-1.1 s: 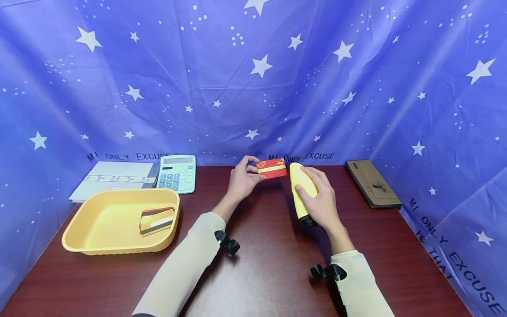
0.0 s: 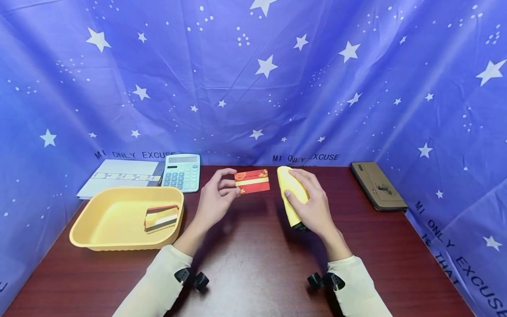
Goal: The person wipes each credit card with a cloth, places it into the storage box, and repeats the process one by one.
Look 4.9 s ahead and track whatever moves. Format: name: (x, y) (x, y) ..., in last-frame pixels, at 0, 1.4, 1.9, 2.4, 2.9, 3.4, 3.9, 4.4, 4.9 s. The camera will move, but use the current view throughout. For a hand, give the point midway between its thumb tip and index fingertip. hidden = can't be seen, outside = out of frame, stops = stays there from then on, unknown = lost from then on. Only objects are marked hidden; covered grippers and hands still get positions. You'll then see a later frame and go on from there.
red credit card: (253, 181) (256, 190) (252, 188) (259, 191) (255, 187) (255, 185) (256, 185) (252, 179) (252, 188)
yellow cleaning cloth: (292, 195) (273, 204) (268, 206) (276, 201) (284, 198) (290, 194) stops
left hand: (242, 182) (256, 191) (257, 191) (252, 191) (245, 186) (245, 188) (244, 186) (240, 181) (242, 186)
right hand: (292, 183) (272, 192) (266, 196) (275, 190) (284, 186) (290, 182) (290, 183) unknown

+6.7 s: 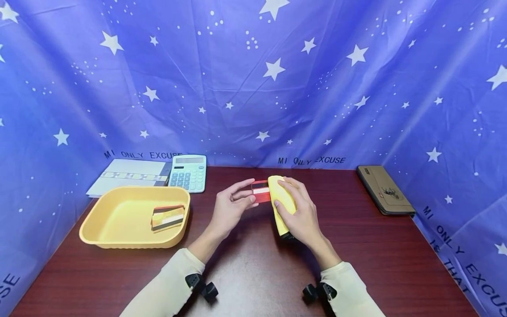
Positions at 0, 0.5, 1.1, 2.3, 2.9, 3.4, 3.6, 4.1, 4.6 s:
red credit card: (263, 191) (259, 193) (258, 193) (250, 183) (180, 180) (160, 196) (162, 199) (168, 208) (168, 208)
yellow cleaning cloth: (282, 204) (274, 209) (273, 209) (295, 198) stops
left hand: (258, 189) (260, 191) (260, 191) (236, 179) (165, 177) (144, 191) (146, 197) (155, 201) (155, 202)
right hand: (280, 193) (272, 197) (273, 197) (294, 187) stops

